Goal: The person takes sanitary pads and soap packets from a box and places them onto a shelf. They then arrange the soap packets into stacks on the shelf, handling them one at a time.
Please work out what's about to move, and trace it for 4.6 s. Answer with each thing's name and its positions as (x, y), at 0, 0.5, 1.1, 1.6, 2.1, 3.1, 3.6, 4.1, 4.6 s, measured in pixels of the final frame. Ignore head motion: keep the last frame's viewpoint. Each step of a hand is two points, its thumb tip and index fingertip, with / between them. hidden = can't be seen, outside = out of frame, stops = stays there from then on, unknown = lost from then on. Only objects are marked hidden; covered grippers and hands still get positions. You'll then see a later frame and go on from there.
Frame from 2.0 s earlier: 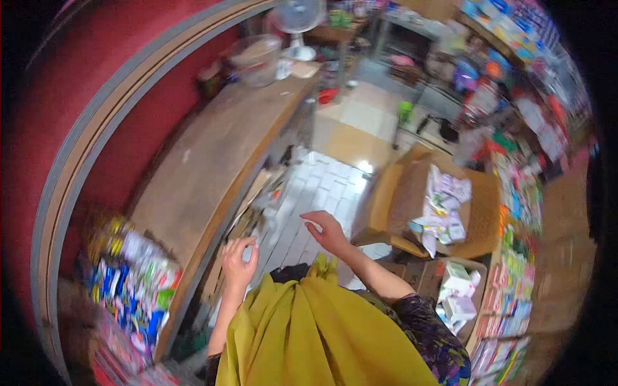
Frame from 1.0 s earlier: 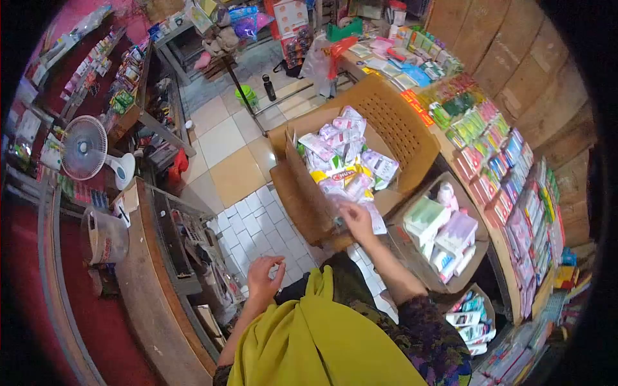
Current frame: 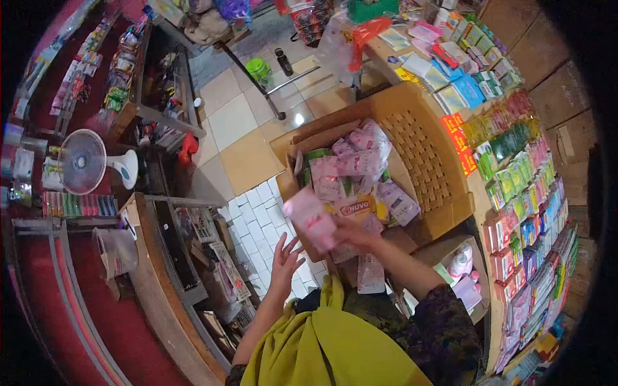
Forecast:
pink Yumeda soap pouch: (311, 219) (324, 245) (289, 273) (259, 330) outside outside outside outside outside
pink Yumeda soap pouch: (376, 138) (376, 138) (370, 143) (337, 180) (215, 381) outside outside outside outside
left hand: (294, 251)/(288, 236) (301, 246)/(314, 240) (279, 274)/(283, 269) (255, 323)/(258, 316) outside outside outside outside outside
right hand: (332, 234)/(323, 222) (332, 236)/(328, 231) (363, 163)/(366, 162) (345, 190)/(346, 178) outside/(206, 381) outside outside outside outside

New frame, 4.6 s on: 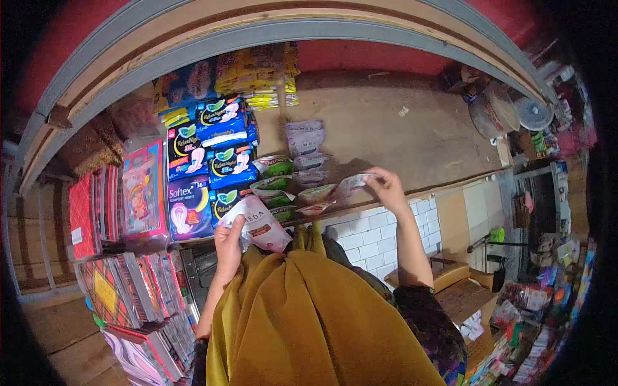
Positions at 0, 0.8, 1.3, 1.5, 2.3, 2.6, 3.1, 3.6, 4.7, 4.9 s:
pink Yumeda soap pouch: (257, 224) (267, 221) (380, 183) (410, 156) (349, 182) stops
pink Yumeda soap pouch: (353, 186) (347, 200) stops
pink Yumeda soap pouch: hidden hidden hidden hidden hidden hidden hidden hidden (460, 319) (468, 330)
left hand: (239, 216)/(246, 214) (254, 213)/(259, 208) (334, 189)/(335, 171) (278, 193)/(282, 183) (299, 246)/(301, 241) (317, 238)/(318, 233) (368, 249)/(369, 246) (420, 292)/(419, 289) (486, 321)/(485, 320) (481, 332)/(486, 325)
right hand: (364, 179)/(363, 177) (362, 199)/(360, 177) (394, 179)/(395, 168) (420, 155)/(420, 151) (358, 181)/(357, 178) (362, 184)/(358, 173) (425, 230)/(430, 217) (453, 314)/(458, 308) (467, 323)/(475, 320) (478, 331)/(484, 327)

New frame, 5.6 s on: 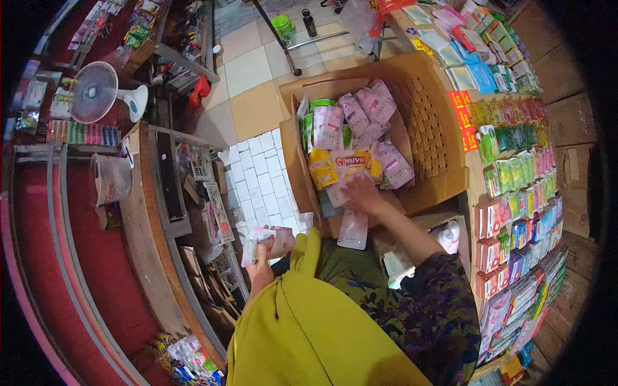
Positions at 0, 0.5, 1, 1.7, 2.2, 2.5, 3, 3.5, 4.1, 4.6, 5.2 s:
pink Yumeda soap pouch: (268, 244) (268, 251) (261, 273) (228, 358) (231, 385) (215, 383) (205, 380) (194, 375) (154, 338) (172, 341) (174, 339)
pink Yumeda soap pouch: (346, 189) (341, 193) (283, 257) (208, 330) (171, 351) (163, 336) (180, 341) stops
left hand: (259, 244)/(261, 238) (255, 248)/(259, 241) (245, 275)/(251, 266) (221, 364)/(222, 356) outside/(227, 385) outside/(214, 383) (202, 384)/(204, 381) (191, 378)/(193, 374) (175, 372)/(176, 364) (193, 380)/(194, 373) (202, 382)/(201, 376)
right hand: (350, 206)/(342, 188) (352, 204)/(345, 190) (349, 183)/(347, 174) (203, 331)/(200, 326) (169, 354)/(167, 351) (161, 338)/(160, 335) (177, 344)/(176, 343) (166, 346)/(162, 345) (148, 337)/(150, 336) (168, 341)/(170, 339) (169, 336)/(165, 334)

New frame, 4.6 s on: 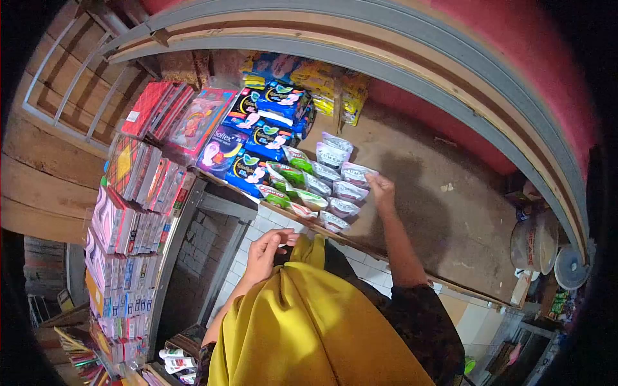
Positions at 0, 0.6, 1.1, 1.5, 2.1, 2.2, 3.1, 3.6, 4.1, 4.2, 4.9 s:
pink Yumeda soap pouch: outside outside outside outside outside outside outside outside outside outside (279, 333)
purple Yumeda soap pouch: outside outside outside outside outside outside outside outside outside outside (320, 340)
left hand: (278, 234)/(291, 232) (265, 247)/(279, 245) (294, 312)/(303, 311) (319, 382)/(321, 381) outside outside outside outside outside outside (279, 348)/(282, 339)
right hand: (366, 176)/(364, 176) (374, 194)/(379, 180) (390, 347)/(398, 339) outside outside outside outside outside outside outside (328, 353)/(331, 347)

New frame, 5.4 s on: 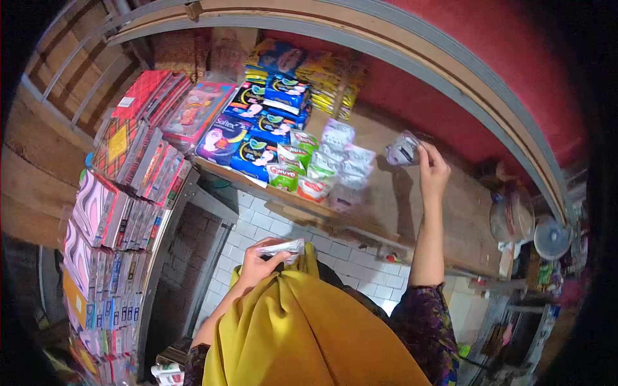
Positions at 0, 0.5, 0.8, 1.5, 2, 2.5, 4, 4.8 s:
pink Yumeda soap pouch: (282, 250) (280, 216) (281, 213) (320, 179) (410, 118) (362, 145) hidden hidden
purple Yumeda soap pouch: (403, 150) (341, 118) (337, 122) stops
left hand: (288, 253)/(287, 247) (288, 224)/(285, 221) (290, 220)/(286, 218) (323, 193)/(319, 189) (331, 186)/(331, 175) (315, 196)/(316, 191) (352, 347)/(355, 347) outside
right hand: (421, 148)/(422, 142) (350, 111)/(350, 110) (342, 118)/(341, 118) (353, 167)/(342, 152) (418, 129)/(416, 125) (371, 153)/(368, 152) (385, 375)/(390, 372) outside

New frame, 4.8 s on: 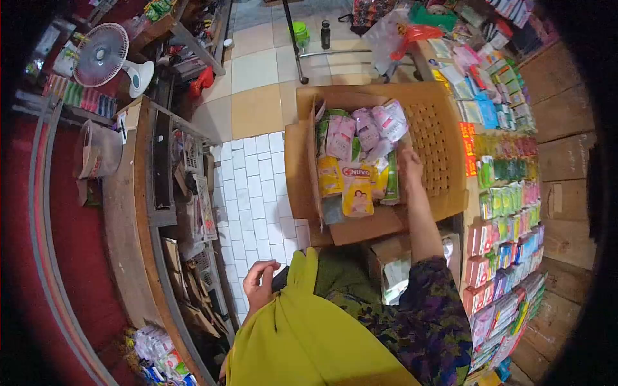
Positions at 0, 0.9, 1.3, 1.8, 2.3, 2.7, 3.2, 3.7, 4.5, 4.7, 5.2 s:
pink Yumeda soap pouch: (389, 121) (327, 178) (292, 214) (274, 228) (259, 253) (207, 338) outside outside outside outside outside
purple Yumeda soap pouch: hidden (393, 107) (393, 107) (389, 112) (363, 121) (199, 306) (193, 380) outside (127, 363) (126, 360) (130, 356)
left hand: (271, 268)/(274, 265) (309, 223)/(290, 195) (297, 232)/(293, 228) (285, 242)/(279, 241) (267, 263)/(267, 257) (214, 337)/(216, 324) (219, 384)/(220, 377) outside outside outside outside/(186, 385)
right hand: (404, 151)/(402, 151) (337, 178)/(331, 172) (390, 116)/(393, 111) (404, 113)/(406, 110) (387, 106)/(389, 103) (195, 278)/(194, 272) (191, 373)/(191, 369) (163, 376)/(163, 373) (119, 359)/(119, 357) (118, 356)/(116, 353) (124, 351)/(123, 349)

